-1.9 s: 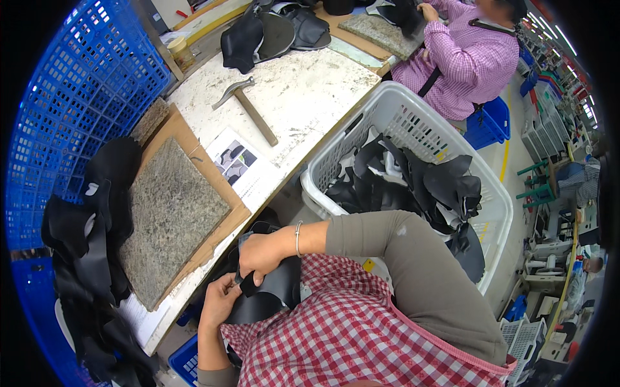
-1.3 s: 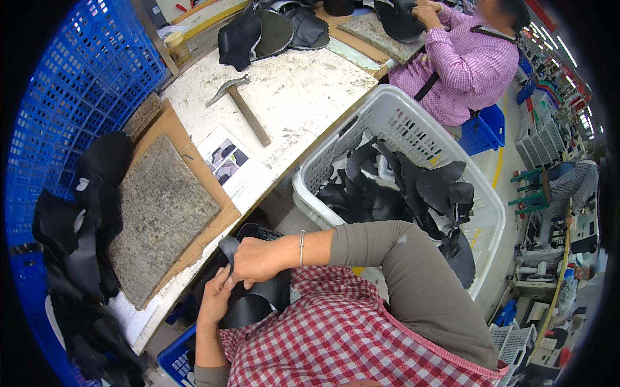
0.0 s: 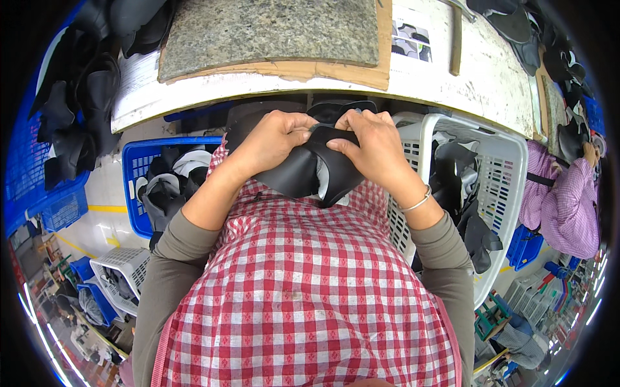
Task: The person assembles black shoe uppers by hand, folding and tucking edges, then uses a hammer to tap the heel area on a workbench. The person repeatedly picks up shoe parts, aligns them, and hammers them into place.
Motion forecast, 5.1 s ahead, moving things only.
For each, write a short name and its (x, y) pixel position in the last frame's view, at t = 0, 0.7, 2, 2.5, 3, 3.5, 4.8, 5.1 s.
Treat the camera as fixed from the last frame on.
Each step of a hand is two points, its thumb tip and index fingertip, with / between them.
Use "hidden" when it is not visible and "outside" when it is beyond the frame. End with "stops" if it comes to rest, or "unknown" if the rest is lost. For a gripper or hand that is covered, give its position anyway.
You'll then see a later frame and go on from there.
black shoe upper: (315, 160) (314, 159) (318, 162) (314, 159) (302, 162) (310, 161) (316, 165) (315, 166)
left hand: (307, 133)/(317, 129) (307, 139)/(315, 132) (323, 156)/(325, 150) (318, 145)/(318, 139) (308, 130)/(304, 131) (325, 135)/(318, 132) (313, 134)/(319, 133) (313, 136)/(320, 134)
right hand: (333, 144)/(343, 131) (331, 144)/(341, 131) (345, 155)/(356, 133) (353, 156)/(355, 126) (319, 155)/(326, 145) (329, 163)/(329, 163) (335, 150)/(345, 134) (333, 150)/(342, 134)

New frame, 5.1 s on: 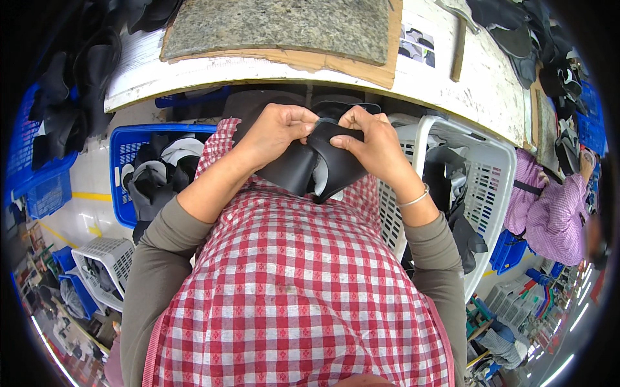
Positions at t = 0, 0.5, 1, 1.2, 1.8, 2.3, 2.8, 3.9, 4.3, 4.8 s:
left hand: (315, 128)/(322, 126) (318, 136)/(317, 136) (313, 144)/(320, 133) (316, 149)/(324, 136) (323, 155)/(330, 138) (326, 154)/(332, 138) (324, 144)/(326, 128) (362, 126)/(366, 121) (363, 112)/(361, 121) (352, 112)/(348, 118)
right hand: (334, 143)/(344, 127) (328, 140)/(342, 123) (342, 148)/(356, 124) (342, 149)/(355, 126) (358, 144)/(370, 139) (357, 142)/(369, 129) (353, 140)/(366, 137) (355, 141)/(372, 131) (351, 144)/(377, 134) (349, 146)/(378, 141)

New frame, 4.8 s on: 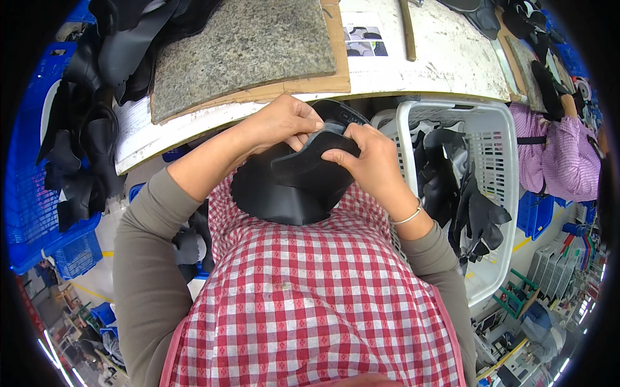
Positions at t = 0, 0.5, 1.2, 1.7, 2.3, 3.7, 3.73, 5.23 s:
wooden-handled hammer: (408, 24) (408, 24) (408, 24) (408, 24) (408, 24) (408, 24) (404, 11) (263, 28)
black shoe upper: (300, 170) (306, 174) (303, 170) (311, 172) (317, 140) (237, 29) (237, 27) (227, 11)
left hand: (320, 125)/(319, 131) (316, 161)/(320, 143) (331, 128)/(332, 136) (325, 158)/(313, 153) (293, 134)/(298, 117) (213, 56)/(232, 30) (213, 54)/(232, 28) (209, 2)/(215, 0)
right hand: (324, 156)/(350, 144) (324, 154)/(342, 143) (332, 148)/(352, 134) (335, 153)/(341, 140) (370, 140)/(376, 134) (385, 27)/(393, 14) (391, 27)/(400, 15) (270, 39)/(288, 33)

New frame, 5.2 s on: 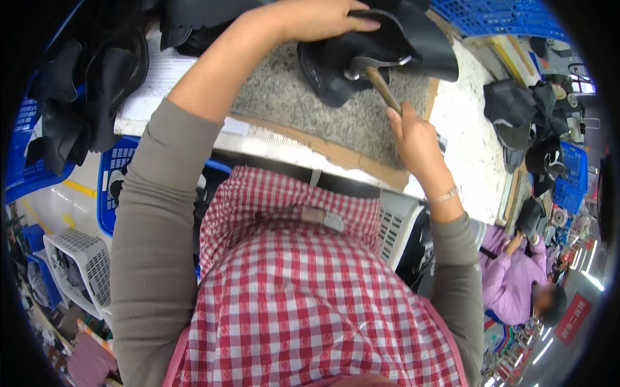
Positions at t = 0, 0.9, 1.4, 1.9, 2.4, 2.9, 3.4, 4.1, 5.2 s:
wooden-handled hammer: (382, 87) (395, 105) (404, 117) (399, 120) (404, 115) (424, 109) (385, 142) (385, 149) (405, 103)
black shoe upper: (373, 48) (375, 48) (364, 87) (385, 82) (363, 82) (360, 76) (122, 210) (114, 219) hidden
black shoe upper: (199, 15) (199, 15) (199, 15) (199, 15) (199, 15) (199, 15) (199, 15) outside (347, 74)
left hand: (372, 27)/(365, 19) (343, 27)/outside (396, 80)/(407, 54) (364, 92)/(404, 68) (347, 87)/(350, 52) (344, 98)/(348, 54) (149, 226)/(119, 218) outside (337, 86)/(337, 48)
right hand: (387, 112)/(399, 111) (405, 136)/(409, 137) (406, 145)/(413, 150) (399, 147)/(410, 150) (414, 139)/(420, 142) (405, 145)/(408, 140) (381, 174)/(380, 184) (381, 174)/(383, 184) (410, 137)/(418, 141)

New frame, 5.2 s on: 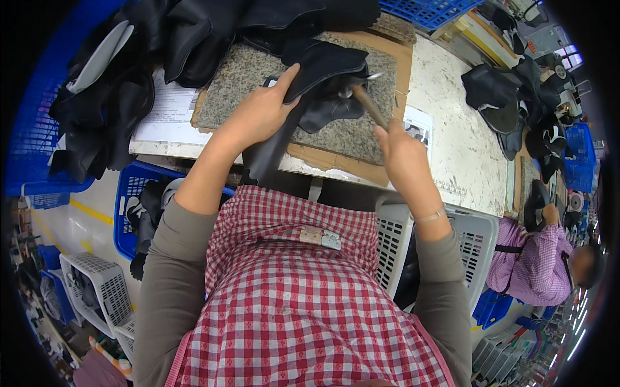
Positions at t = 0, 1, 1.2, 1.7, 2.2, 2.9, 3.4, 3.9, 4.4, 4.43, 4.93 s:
wooden-handled hammer: (367, 102) (380, 111) (376, 135) (373, 120) (393, 120) (355, 143) (366, 163) (367, 131) (377, 117) (385, 113) (393, 130)
black shoe upper: (310, 87) (319, 78) (369, 85) (375, 89) (336, 76) (159, 232) hidden hidden hidden hidden hidden
black shoe upper: (315, 17) (315, 17) (315, 17) (315, 17) (315, 17) (315, 17) (316, 10) (378, 114) (381, 97) (381, 97) (383, 89)
left hand: (298, 97)/(296, 65) (339, 46)/(368, 33) (348, 108)/(383, 61) (354, 69)/(376, 57) (275, 59)/(316, 38) (196, 207)/(191, 187) (283, 2)/outside (361, 99)/(380, 92) (385, 76)/(388, 63) (387, 77)/(390, 64) (338, 80)/(343, 44)
right hand: (377, 131)/(389, 135) (385, 149)/(396, 153) (381, 158)/(392, 165) (382, 136)/(395, 140) (398, 144)/(399, 147) (365, 171)/(373, 177) (375, 186)/(383, 188) (371, 152)/(385, 151) (386, 141)/(400, 143) (392, 141)/(405, 144) (395, 155)/(404, 155)

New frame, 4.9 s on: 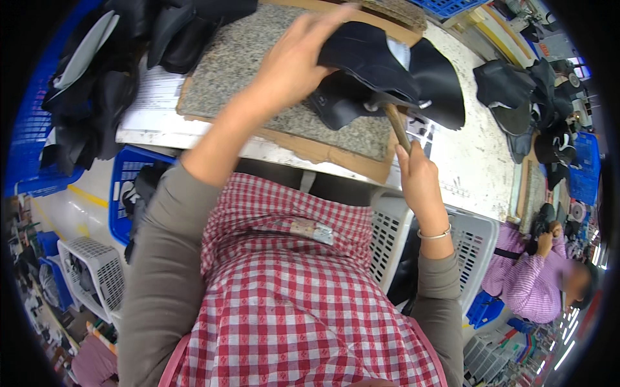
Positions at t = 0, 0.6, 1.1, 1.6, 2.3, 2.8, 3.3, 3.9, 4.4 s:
wooden-handled hammer: (395, 121) (416, 90) (359, 121) (363, 118) (388, 122) (340, 137) (322, 144) (363, 129) (339, 73)
black shoe upper: (386, 75) (309, 63) (350, 76) (346, 76) (341, 79) (302, 75) (149, 232) hidden hidden
black shoe upper: (189, 29) (189, 29) (189, 29) (189, 29) (189, 29) (189, 29) (189, 29) outside (339, 47)
left hand: (336, 63)/(342, 24) (399, 9)/(397, 2) (318, 47)/(363, 30) (301, 96)/(335, 46) (320, 90)/(332, 43) (247, 111)/(264, 53) (156, 190)/(138, 170) (268, 6)/outside (333, 35)/(336, 21)
right hand: (396, 149)/(406, 149) (411, 140)/(419, 139) (365, 149)/(376, 151) (366, 144)/(377, 147) (398, 150)/(408, 150) (354, 170)/(364, 163) (334, 178)/(349, 179) (369, 162)/(380, 163) (352, 100)/(365, 100)

